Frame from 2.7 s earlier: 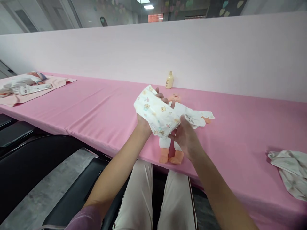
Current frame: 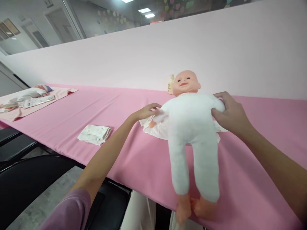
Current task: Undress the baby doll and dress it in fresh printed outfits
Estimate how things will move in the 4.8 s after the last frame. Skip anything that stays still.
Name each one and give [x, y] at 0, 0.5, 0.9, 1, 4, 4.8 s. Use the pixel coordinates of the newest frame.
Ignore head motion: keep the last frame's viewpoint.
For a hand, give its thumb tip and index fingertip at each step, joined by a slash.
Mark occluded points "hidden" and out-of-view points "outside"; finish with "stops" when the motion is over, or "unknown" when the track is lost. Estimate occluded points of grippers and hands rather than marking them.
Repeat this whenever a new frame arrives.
baby doll with white cloth body: [192, 121] [214, 125] [206, 127] [201, 125] outside outside
yellow-print white baby shirt: [161, 129] [153, 116] [145, 105] [144, 103] [127, 141] [156, 140]
right hand: [211, 111]/[210, 100] [230, 113]/[238, 102] [221, 117]/[224, 108] [216, 117]/[219, 109] unknown

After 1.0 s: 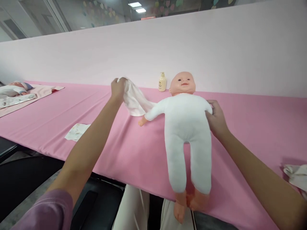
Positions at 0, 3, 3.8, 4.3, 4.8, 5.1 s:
baby doll with white cloth body: [187, 119] [293, 169] stops
yellow-print white baby shirt: [135, 100] [117, 136] [146, 134] [153, 147] [165, 150] [160, 157]
left hand: [126, 77]/[124, 79] [103, 115]/[95, 109] [109, 109]/[98, 109] [128, 139]/[129, 125] [133, 136]/[141, 144] [137, 146]/[135, 153]

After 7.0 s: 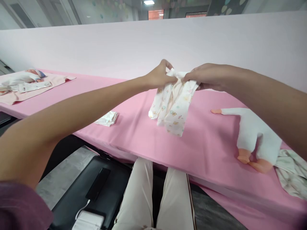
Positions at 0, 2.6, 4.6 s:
yellow-print white baby shirt: [174, 102] [104, 113] [103, 114]
green-print white baby shirt: [292, 171] hidden outside
left hand: [174, 81]/[172, 72] [99, 115]/[97, 109] outside/[298, 113]

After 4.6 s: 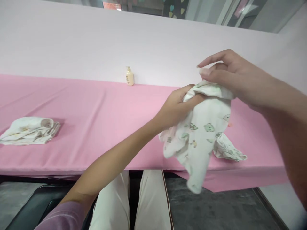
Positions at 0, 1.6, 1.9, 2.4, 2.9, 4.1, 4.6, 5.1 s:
green-print white baby shirt: [201, 128] [128, 110] [130, 114] [130, 116] [129, 119] [129, 115] [135, 118] [132, 116]
left hand: [202, 89]/[200, 96] [117, 88]/[114, 90] [128, 108]/[122, 106] [117, 106]/[115, 108] [126, 107]/[127, 105] [105, 120]/[106, 118] [125, 105]/[122, 103] [124, 103]/[125, 100]
right hand: [202, 73]/[204, 68] [129, 89]/[138, 93] [134, 110]/[143, 111] [142, 111]/[146, 113] [136, 108]/[135, 106] [152, 121]/[152, 122] [144, 107]/[151, 103] [141, 105]/[138, 102]

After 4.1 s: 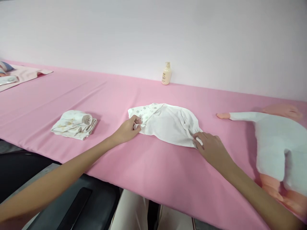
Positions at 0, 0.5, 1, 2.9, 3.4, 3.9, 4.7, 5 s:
baby doll with white cloth body: [282, 135] [282, 135] [282, 135] [277, 135] [290, 128] [266, 113] [173, 118] [172, 118]
green-print white baby shirt: [167, 125] [169, 127] [167, 125] [150, 122] stops
left hand: [139, 127]/[140, 124] [160, 110]/[157, 106] [160, 108]/[161, 103] [253, 123]/[250, 118] [255, 121]/[258, 111] [211, 105]/[206, 95] [158, 110]/[153, 107] [154, 113]/[150, 104]
right hand: [196, 139]/[194, 139] [184, 116]/[192, 111] [181, 113]/[177, 108] unknown

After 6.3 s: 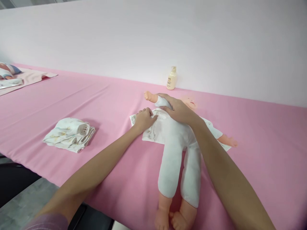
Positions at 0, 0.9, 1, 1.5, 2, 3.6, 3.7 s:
green-print white baby shirt: [156, 129] [158, 126] [158, 126] [159, 127] [159, 126] [156, 121] [157, 118]
left hand: [156, 115]/[151, 115] [152, 101]/[153, 104] [153, 100]/[153, 103] [153, 100]/[154, 103] [160, 99]/[161, 103] [165, 103]/[165, 106] [156, 117]/[155, 111]
right hand: [162, 106]/[156, 95] [168, 111]/[163, 106] [168, 112]/[163, 107] [163, 114]/[162, 109] [163, 111]/[164, 107] [166, 106]/[164, 108] [172, 106]/[166, 108]

